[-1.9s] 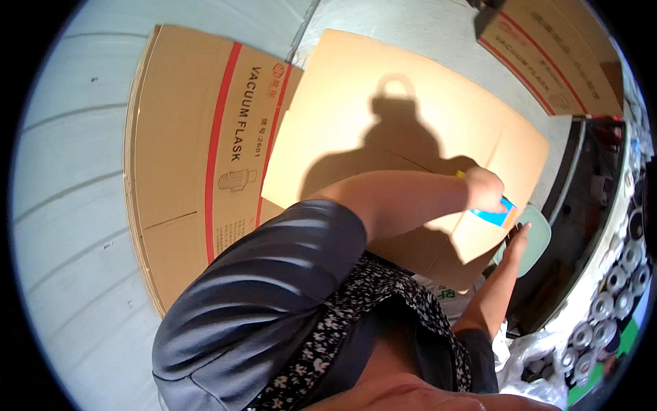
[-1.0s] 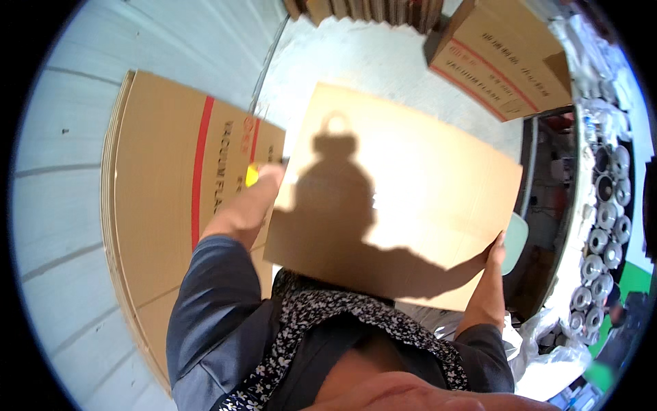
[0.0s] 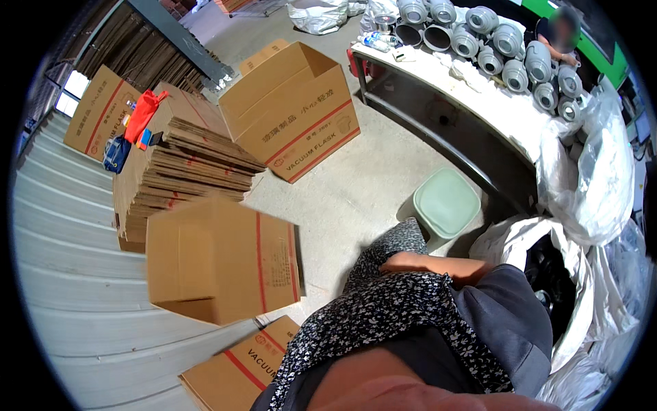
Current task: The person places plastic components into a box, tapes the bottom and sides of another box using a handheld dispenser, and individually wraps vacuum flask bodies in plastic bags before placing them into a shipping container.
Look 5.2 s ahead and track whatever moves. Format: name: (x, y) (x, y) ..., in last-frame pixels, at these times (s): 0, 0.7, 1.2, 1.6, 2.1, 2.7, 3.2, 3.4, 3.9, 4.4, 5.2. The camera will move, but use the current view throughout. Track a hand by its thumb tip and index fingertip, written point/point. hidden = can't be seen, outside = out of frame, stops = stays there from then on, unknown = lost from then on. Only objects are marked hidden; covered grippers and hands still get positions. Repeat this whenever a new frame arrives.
blue tape dispenser with yellow roll: (289, 295) (313, 111) (406, 76) (426, 76) (457, 52) stops
pale green plastic stool: (446, 203) (450, 189) (463, 175) (477, 162) hidden hidden hidden hidden hidden hidden hidden
grey vacuum flask body: hidden hidden (569, 79) (569, 79) (569, 79) (578, 78) (526, 38) stops
grey vacuum flask body: hidden hidden (568, 105) (568, 105) (568, 105) (568, 105) (568, 105) (568, 105) (567, 107) (576, 71) (495, 22)
left hand: (285, 333)/(283, 336) (310, 111)/(309, 116) (403, 77)/(400, 75) (422, 85)/(423, 81) (485, 75)/(486, 76) (503, 67)/(502, 65) (493, 43)/(494, 41) (491, 53)/(492, 51) (525, 88)/(528, 87) (533, 51)/(535, 45) (483, 17)/(478, 12)
right hand: (382, 275)/(379, 271) (424, 199)/(427, 201) (438, 169)/(439, 175) (451, 149)/(453, 156) (561, 110)/(565, 121) (577, 102)/(584, 113) (532, 54)/(537, 63) (544, 75)/(549, 82) (570, 115)/(570, 130) (577, 85)/(580, 94) (511, 44)/(510, 50)

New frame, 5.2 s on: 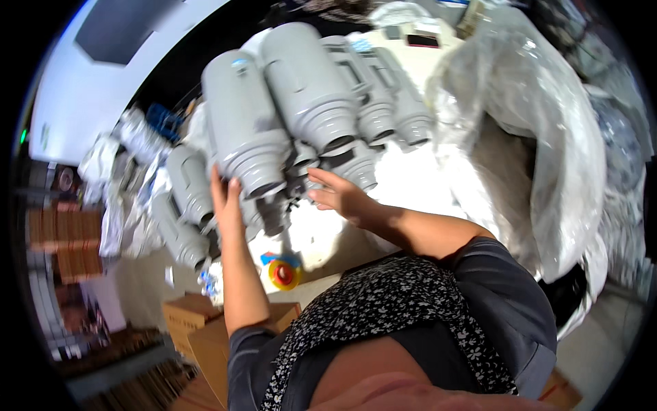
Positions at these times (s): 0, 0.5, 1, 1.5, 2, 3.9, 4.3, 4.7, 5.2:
large clear bag of grey cups: (518, 139) (535, 131) (596, 126) (582, 155) (586, 186) (545, 147) (550, 144) stops
left hand: (235, 178)/(218, 166) (298, 179)/(267, 161) (530, 114)/(518, 68) (522, 119)/(519, 103) (525, 219)/(530, 211) (494, 150)/(501, 129) (456, 209)/(456, 199) (370, 293)/(367, 291) (376, 295)/(374, 291)
right hand: (319, 186)/(318, 167) (536, 96)/(534, 91) unknown

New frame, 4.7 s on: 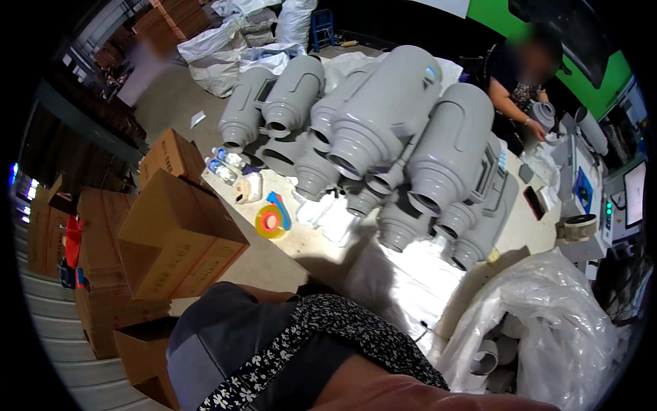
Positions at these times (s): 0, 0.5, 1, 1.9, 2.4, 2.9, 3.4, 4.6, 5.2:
open cardboard carton: (177, 238) (177, 238) (177, 238) (177, 259) (185, 242) (175, 249) (180, 261) (244, 332) (244, 332)
grey vacuum flask body: (452, 144) (452, 144) (452, 144) (452, 144) (452, 144) (452, 144) (452, 144) (363, 281) (324, 309)
grey plastic cup cap: hidden hidden hidden hidden (481, 361) (481, 361) (481, 361) (481, 361) (486, 343)
left hand: (302, 308)/(302, 304) (303, 313)/(306, 309) (315, 309)/(317, 303) (180, 253)/(173, 243) (173, 250)/(164, 237) (169, 249)/(163, 234) (190, 271)/(190, 270) (330, 288)/(351, 283) (299, 325)/(299, 301)
right hand: (422, 328)/(434, 322) (386, 341)/(395, 336) (379, 332)/(386, 327) (406, 357)/(415, 351) (395, 357)/(401, 353) (419, 371)/(424, 369) (412, 350)/(417, 349) (377, 364)/(360, 354) (493, 350)/(497, 345)

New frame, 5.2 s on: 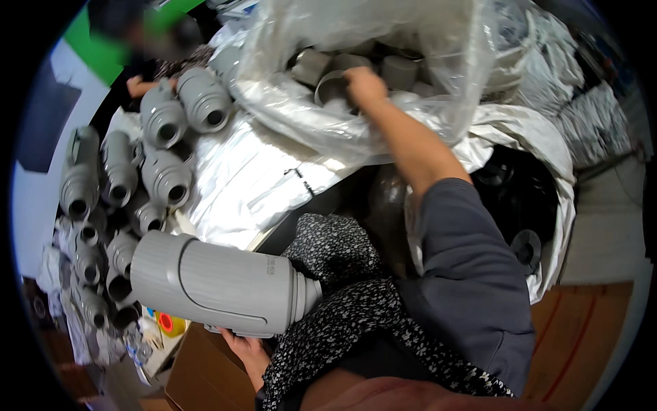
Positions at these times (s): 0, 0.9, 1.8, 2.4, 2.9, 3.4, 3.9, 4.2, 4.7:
grey vacuum flask body: (221, 286) (285, 249) (299, 264) (310, 256) (277, 258) (309, 275) (309, 272) (308, 272) (305, 258)
black round flask base: hidden hidden (328, 187) (336, 191) (281, 187) (353, 233) (346, 228) (345, 231) (341, 206)
thin clear wrapping bag: hidden hidden hidden hidden hidden (227, 210) (240, 194) (235, 188) (229, 206)
left hand: (245, 324)/(219, 314) (260, 295)/(250, 280) (292, 307)/(277, 279) (305, 303)/(291, 277) (329, 317)/(322, 297) (262, 286)/(276, 260) (262, 283)/(267, 262) (263, 280)/(268, 260) (221, 214)/(222, 213)
right hand: (350, 81)/(347, 77) (497, 160)/(508, 163) (338, 224)/(321, 180) (335, 226)/(326, 201) (282, 202)/(279, 198) (268, 171)/(269, 177) (237, 187)/(244, 187) (231, 168)/(237, 176) (232, 180)/(238, 182)

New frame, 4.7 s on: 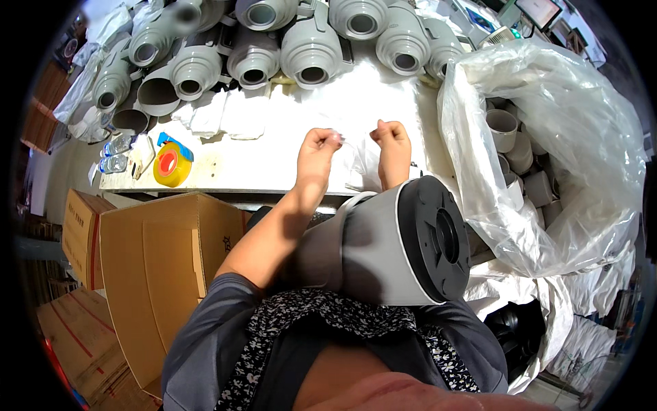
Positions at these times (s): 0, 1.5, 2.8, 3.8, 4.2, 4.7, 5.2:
grey vacuum flask body: (364, 245) (291, 200) hidden hidden hidden hidden hidden
grey vacuum flask body: hidden hidden outside (299, 188) (312, 149) (381, 228) (369, 228)
grey plastic cup cap: hidden hidden hidden (528, 175) (348, 275) hidden hidden
black round flask base: (435, 238) (325, 114) hidden hidden hidden hidden hidden
thin clear wrapping bag: (356, 139) (284, 215) hidden hidden hidden hidden hidden
left hand: (336, 135)/(337, 135) (261, 222)/(242, 199) (202, 238)/(203, 228) (256, 208)/(261, 204) (255, 191)/(263, 188) (323, 255)/(331, 223) (308, 241)/(310, 224)
right hand: (378, 122)/(378, 129) (301, 291)/(283, 280) outside (541, 192)/(550, 176) (366, 265)/(370, 245) (487, 296)/(482, 300) (507, 331)/(499, 323)

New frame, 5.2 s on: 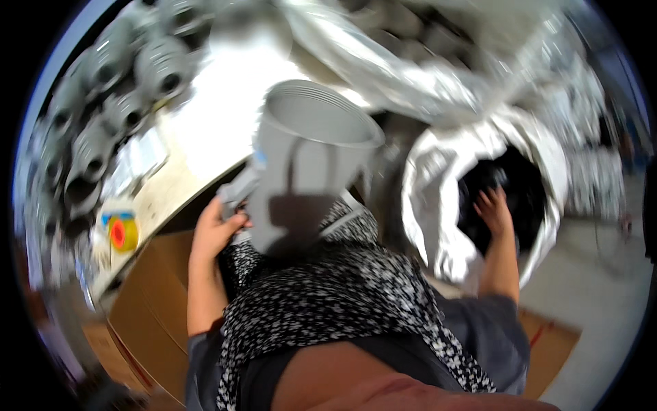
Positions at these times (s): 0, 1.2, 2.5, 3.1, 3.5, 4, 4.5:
grey vacuum flask body: (303, 170) (318, 189) (287, 181) (273, 182) (282, 190) (290, 194) (289, 199)
black round flask base: hidden (377, 131) (310, 112) (272, 105) (315, 126) (339, 143) (338, 148)
left hand: (244, 215)/(240, 200) (283, 237)/(274, 207) (301, 253)/(291, 235) (255, 232)/(246, 228) (204, 200)/(202, 189) (244, 202)/(251, 172) (246, 209)/(249, 180)
right hand: (500, 191)/(489, 187) (396, 167)/(389, 123) (320, 115)/(306, 95) (322, 124)/(301, 98) (370, 160)/(340, 130) (249, 110)/(246, 104) (240, 108)/(237, 101)

